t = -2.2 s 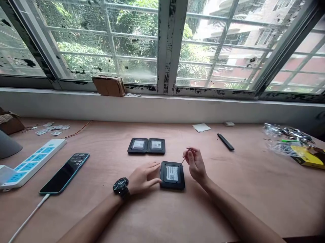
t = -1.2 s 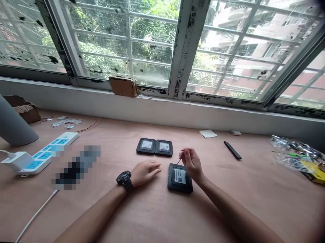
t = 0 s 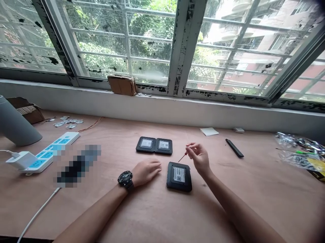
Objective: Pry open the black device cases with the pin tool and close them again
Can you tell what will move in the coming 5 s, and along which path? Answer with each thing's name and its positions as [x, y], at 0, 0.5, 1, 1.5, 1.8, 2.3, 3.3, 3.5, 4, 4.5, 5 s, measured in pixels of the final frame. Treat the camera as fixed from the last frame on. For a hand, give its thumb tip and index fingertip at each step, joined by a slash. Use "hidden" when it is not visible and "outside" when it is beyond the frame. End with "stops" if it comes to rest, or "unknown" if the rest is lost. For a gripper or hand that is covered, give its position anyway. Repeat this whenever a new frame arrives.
black device case with white label: [179, 176] [174, 182] [140, 173] [127, 144] [138, 142] [154, 142] stops
black device case with white label: [164, 146] [164, 146] [164, 146] [166, 149] [176, 168] [178, 173] [182, 176] stops
black device case with white label: [146, 144] [146, 144] [146, 144] [146, 144] [155, 144] [171, 144] stops
thin red-handled pin tool: [184, 155] [205, 158] [207, 161] [207, 161] [207, 161] [207, 161] [204, 159] [197, 159] [194, 161] [196, 159] [180, 159]
left hand: [160, 169]/[165, 166] [180, 210]/[185, 186] [147, 185]/[154, 170] [141, 156]/[138, 138] [150, 153]/[150, 141] [166, 154]/[166, 141] [163, 172]/[175, 170] [168, 176]/[178, 171] [169, 176]/[177, 172] [160, 164]/[164, 162] [160, 162]/[163, 162]
right hand: [187, 148]/[191, 150] [196, 159]/[198, 161] [183, 166]/[178, 159] [167, 159]/[163, 150] [180, 186]/[173, 171] [182, 189]/[176, 175] [209, 153]/[208, 153] [202, 155]/[202, 155] [196, 157]/[196, 156] [199, 156]/[196, 155] [183, 157]/[180, 158]

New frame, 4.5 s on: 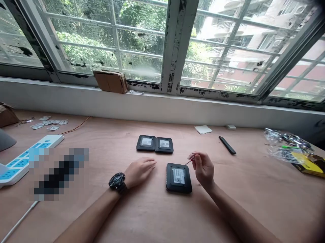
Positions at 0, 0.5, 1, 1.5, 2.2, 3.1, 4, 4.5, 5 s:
black device case with white label: [179, 178] [179, 178] [179, 178] [179, 178] [178, 178] [176, 178] [153, 182] stops
thin red-handled pin tool: [190, 161] [175, 161] [174, 160] [190, 152] [204, 168] stops
black case lid: hidden hidden hidden hidden [177, 176] [176, 176] [183, 185] [182, 181] [182, 181]
left hand: [154, 167]/[158, 163] [154, 165]/[157, 164] [154, 166]/[157, 165] [154, 166]/[157, 165] [176, 197]/[173, 160] [172, 200]/[169, 159] [151, 202]/[149, 165] [145, 203]/[145, 165] [145, 201]/[145, 167]
right hand: [194, 156]/[190, 156] [177, 159]/[175, 159] [177, 154]/[172, 154] [188, 151]/[187, 150] [182, 171]/[184, 168] [175, 179]/[181, 169] [194, 175]/[189, 178] [199, 181]/[191, 172] [197, 201]/[194, 169]

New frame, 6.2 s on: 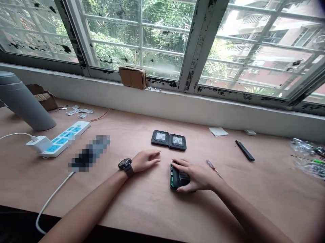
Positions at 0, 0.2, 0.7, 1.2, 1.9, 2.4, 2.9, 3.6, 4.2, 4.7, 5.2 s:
black device case with white label: [180, 178] [180, 177] [180, 177] [180, 176] [184, 175] [184, 175] [184, 176] [186, 180] [188, 176] stops
thin red-handled pin tool: [214, 169] [214, 169] [214, 169] [214, 169] [214, 169] [214, 169] [214, 169] [210, 165] [209, 159] [199, 162] [197, 162]
left hand: [160, 161]/[162, 153] [160, 161]/[162, 154] [160, 161]/[163, 154] [160, 161]/[162, 155] [172, 191]/[189, 185] [173, 188]/[190, 184] [174, 189]/[182, 185] [165, 175]/[174, 174] [185, 197]/[184, 171] [171, 169]/[172, 161] [168, 166]/[170, 159]
right hand: [181, 193]/[171, 164] [179, 194]/[170, 164] [178, 193]/[169, 164] [181, 195]/[173, 162] [189, 190]/[187, 166] [188, 190]/[186, 164] [185, 191]/[186, 166] [207, 164]/[205, 156] [219, 152]/[212, 147] [205, 156]/[199, 153] [200, 158]/[201, 158]

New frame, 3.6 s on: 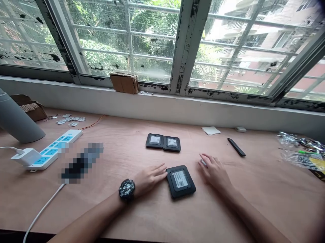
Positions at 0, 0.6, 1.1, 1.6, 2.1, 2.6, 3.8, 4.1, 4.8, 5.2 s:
black device case with white label: [155, 141] [155, 141] [155, 141] [155, 141] [155, 141] [155, 141] [155, 141] [155, 141] [172, 146] [174, 146]
black device case with white label: [181, 182] [183, 178] [183, 178] [183, 178] [183, 178] [183, 178] [135, 155] [136, 139] [156, 142] [156, 143]
black device case with white label: [172, 144] [172, 144] [172, 144] [172, 144] [172, 144] [172, 144] [172, 144] [172, 143] [185, 173] [186, 174]
thin red-handled pin tool: [205, 164] [203, 158] [193, 161] [191, 162] [177, 161] [183, 160] [210, 163] [210, 163] [210, 163] [206, 163]
left hand: [161, 179]/[169, 176] [181, 199]/[179, 172] [166, 172]/[167, 163] [163, 168]/[165, 162] [160, 163]/[161, 160] [162, 168]/[165, 167] [142, 164]/[146, 154] [144, 145]/[143, 138] [163, 152]/[166, 145] [177, 168]/[177, 158]
right hand: [201, 164]/[199, 156] [210, 151]/[204, 147] [198, 156]/[192, 153] [193, 158]/[194, 158] [179, 154]/[177, 155] [186, 154]/[187, 154] [183, 163]/[180, 160] [165, 153]/[170, 138] [186, 188]/[182, 170] [198, 157]/[205, 159]

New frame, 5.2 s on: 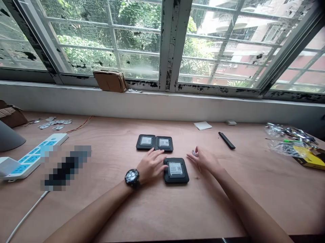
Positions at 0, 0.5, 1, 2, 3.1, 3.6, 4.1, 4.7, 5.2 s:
black device case with white label: [176, 171] [173, 171] [174, 173] [175, 174] [175, 174] [174, 173] [170, 172] [168, 173] [155, 174]
thin red-handled pin tool: [196, 159] [196, 153] [185, 157] [186, 157] [190, 147] [204, 157] stops
black case lid: hidden hidden hidden hidden hidden [174, 171] [171, 170] [171, 170] [182, 163]
left hand: [166, 166]/[167, 156] [163, 177]/[170, 165] [167, 189]/[170, 166] [169, 191]/[169, 171] [161, 175]/[163, 166] [170, 189]/[168, 154] [166, 188]/[163, 152] [166, 188]/[160, 151] [154, 191]/[151, 160]
right hand: [188, 153]/[195, 154] [195, 145]/[192, 143] [189, 153]/[185, 152] [188, 152]/[186, 152] [183, 148]/[181, 146] [181, 164]/[180, 160] [168, 167]/[176, 161] [170, 167]/[175, 161] [191, 164]/[189, 166]

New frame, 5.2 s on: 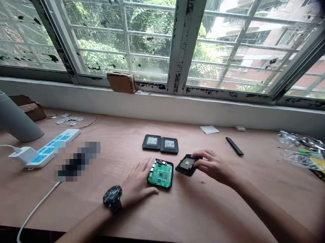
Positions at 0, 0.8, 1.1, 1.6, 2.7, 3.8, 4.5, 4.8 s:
black device case with white label: [160, 174] [162, 171] [162, 171] [169, 174] [174, 177] [175, 177] [178, 177] [178, 177]
black case lid: [188, 165] [187, 177] [187, 177] [196, 173] [174, 175] [175, 176] [177, 175] [177, 175]
left hand: [159, 191]/[157, 159] [154, 186]/[155, 157] [153, 188]/[155, 158] [159, 188]/[163, 155] [155, 175]/[158, 157] [155, 172]/[158, 158] [161, 188]/[162, 163] [171, 200]/[169, 163]
right hand: [197, 166]/[194, 168] [203, 189]/[199, 162] [202, 196]/[196, 163] [201, 185]/[202, 155] [166, 193]/[162, 163] [166, 194]/[162, 165] [182, 194]/[179, 162] [181, 192]/[176, 163]

